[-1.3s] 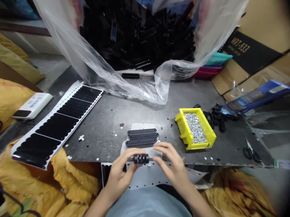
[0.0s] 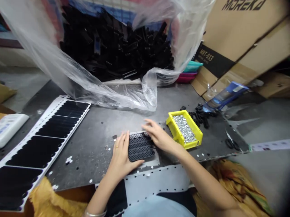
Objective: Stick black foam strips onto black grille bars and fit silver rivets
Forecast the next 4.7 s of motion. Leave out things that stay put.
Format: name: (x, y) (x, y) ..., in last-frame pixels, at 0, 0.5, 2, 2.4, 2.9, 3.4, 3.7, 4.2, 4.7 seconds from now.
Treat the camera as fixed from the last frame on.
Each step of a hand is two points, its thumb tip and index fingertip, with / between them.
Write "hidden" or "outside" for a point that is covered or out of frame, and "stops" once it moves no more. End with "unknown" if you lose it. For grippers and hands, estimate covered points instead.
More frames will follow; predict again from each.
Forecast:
pinch of silver rivets: hidden (186, 124) (140, 145) stops
left hand: (141, 159)/(129, 132) (144, 158)/(135, 132) (130, 143)/(132, 142) (124, 143)/(126, 141) (125, 146)/(128, 140) (133, 147)/(138, 142) (128, 148)/(134, 144) (123, 153)/(129, 145) (125, 158)/(130, 144)
right hand: (153, 130)/(144, 128) (185, 127)/(182, 128) (151, 135)/(148, 133) (148, 140)/(147, 133) (150, 137)/(147, 135) (143, 139)/(142, 140) (148, 138)/(147, 139) (151, 141)/(148, 139) (155, 142)/(154, 142)

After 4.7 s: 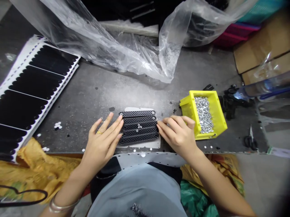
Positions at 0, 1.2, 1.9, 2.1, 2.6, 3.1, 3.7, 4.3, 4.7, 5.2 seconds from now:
left hand: (120, 136)/(127, 123) (117, 135)/(125, 123) (129, 132)/(132, 131) (124, 133)/(130, 131) (126, 137)/(130, 131) (125, 144)/(128, 130) (128, 144)/(129, 131) (133, 141)/(134, 130) (144, 128)/(147, 126) (120, 146)/(124, 146)
right hand: (160, 125)/(158, 124) (155, 132)/(157, 131) (160, 132)/(159, 130) (158, 137)/(156, 131) (145, 129)/(144, 128) (124, 146)/(121, 141) (190, 122)/(189, 118) (172, 140)/(168, 137) (156, 144)/(156, 137) (158, 140)/(157, 139)

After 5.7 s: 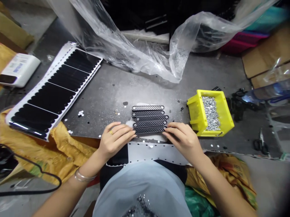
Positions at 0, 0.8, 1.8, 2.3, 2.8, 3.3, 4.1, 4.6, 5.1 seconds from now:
nearly empty white backing sheet: (149, 152) (149, 152) (157, 160) (157, 154) (146, 154) (148, 154) (150, 152) (153, 152) (152, 149)
black foam strip: hidden hidden (151, 165) (151, 159) (147, 128) (142, 126) (149, 128) stops
black foam strip: hidden hidden hidden hidden hidden hidden hidden (160, 126) (136, 121)
left hand: (132, 134)/(135, 133) (135, 141)/(130, 126) (145, 143)/(137, 146) (147, 143)/(138, 150) (131, 133)/(130, 130) (133, 129)/(134, 131) (135, 130)/(132, 129) (130, 127)/(129, 125) (132, 123)/(134, 125)
right hand: (166, 133)/(165, 130) (168, 137)/(165, 130) (158, 151)/(156, 144) (157, 150)/(154, 149) (144, 134)/(139, 132) (140, 133)/(136, 132) (153, 136)/(150, 130) (160, 133)/(154, 125) (144, 126)/(138, 125)

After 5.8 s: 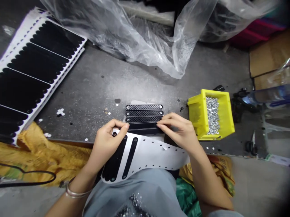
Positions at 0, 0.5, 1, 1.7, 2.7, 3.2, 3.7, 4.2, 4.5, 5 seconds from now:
nearly empty white backing sheet: (150, 154) (134, 165) (169, 149) (145, 154) stops
full sheet of black foam strips: (27, 78) (27, 78) (27, 78) (27, 78) (27, 78) (27, 78) (15, 90) (19, 93) (117, 152) (136, 159)
black foam strip: hidden (123, 153) (128, 150) (150, 122) (143, 120) (144, 120) (139, 119) stops
left hand: (127, 126)/(125, 129) (126, 133)/(126, 128) (128, 134)/(125, 127) (110, 129)/(111, 126) (125, 119)/(125, 123) (125, 119)/(124, 123) (55, 91)/(56, 82) (14, 86)/(27, 79) (122, 180)/(139, 172) (190, 151)/(189, 148)
right hand: (161, 125)/(158, 125) (127, 158)/(121, 150) (129, 159)/(124, 150) (152, 129)/(145, 121) (154, 122)/(150, 117) (160, 120)/(157, 121) (169, 130)/(172, 118) (175, 146)/(171, 138) (227, 163)/(203, 129) (190, 155)/(198, 147)

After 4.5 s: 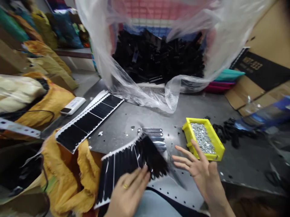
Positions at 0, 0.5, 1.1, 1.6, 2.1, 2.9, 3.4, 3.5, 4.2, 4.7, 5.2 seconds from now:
full sheet of black foam strips: (131, 162) (145, 169) (139, 169) (150, 172) (150, 172) (150, 172) (144, 176) (143, 177) (141, 174) stops
black foam strip: hidden (184, 159) (183, 157) (156, 137) (142, 137) (151, 135) (152, 132) stops
left hand: (133, 181)/(146, 171) (183, 157)/(183, 157) (179, 151)/(183, 150) (152, 143)/(154, 142) (137, 134)/(139, 135) (138, 132)/(137, 135) (191, 182)/(195, 166) (190, 178)/(195, 168) (174, 159)/(176, 161) (173, 158)/(178, 163) (174, 157)/(179, 162)
right hand: (208, 162)/(191, 142) (188, 165)/(187, 153) (187, 157)/(183, 147) (160, 137)/(157, 134) (143, 136)/(140, 134) (169, 133)/(165, 128) (201, 171)/(198, 167) (202, 176)/(199, 173) (202, 185)/(205, 186) (182, 169)/(179, 166) (184, 173)/(181, 168)

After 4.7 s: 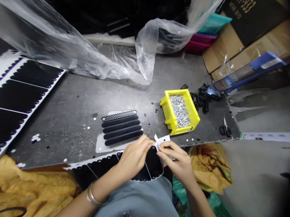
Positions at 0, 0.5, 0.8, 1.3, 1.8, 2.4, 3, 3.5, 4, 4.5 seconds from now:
set of black grille bars: (123, 134) (123, 134) (123, 134) (135, 131) (138, 132) (126, 137) (126, 137) (126, 137) (126, 137) (130, 140)
black grille bar: (120, 121) (120, 121) (120, 121) (132, 119) (134, 120) (107, 126) (107, 126) (107, 126) (107, 126) (123, 125)
black grille bar: (119, 115) (119, 115) (119, 115) (125, 115) (131, 116) (107, 120) (107, 120) (107, 120) (107, 120) (122, 117)
full sheet of black foam strips: (118, 167) (118, 166) (117, 165) (124, 165) stops
black foam strip: (124, 138) (124, 138) (124, 138) (124, 138) (124, 138) (124, 138) (124, 138) (124, 138) (124, 138) (128, 150)
black foam strip: (122, 132) (122, 132) (122, 132) (122, 132) (122, 132) (122, 132) (122, 132) (122, 132) (122, 132) (128, 141)
black foam strip: (121, 127) (121, 127) (121, 127) (121, 127) (121, 127) (121, 127) (121, 127) (121, 127) (121, 127) (127, 132)
black foam strip: (159, 158) (161, 158) (165, 153) (167, 132) (150, 111) (108, 120) (108, 120) (118, 117) (120, 116) (118, 117)
left hand: (150, 146)/(156, 148) (151, 145)/(157, 146) (150, 144)/(155, 144) (143, 143)/(133, 109) (140, 117)/(135, 115) (99, 121)/(106, 121) (100, 119)/(106, 121) (103, 119)/(104, 123) (118, 129)/(111, 110) unknown
right hand: (160, 153)/(157, 152) (162, 155)/(159, 153) (172, 157)/(169, 155) (169, 136)/(170, 134) (153, 118)/(151, 114) (115, 123)/(107, 123) (113, 123)/(105, 122) (132, 113)/(130, 114) (147, 112)/(142, 102) (119, 154)/(117, 110)

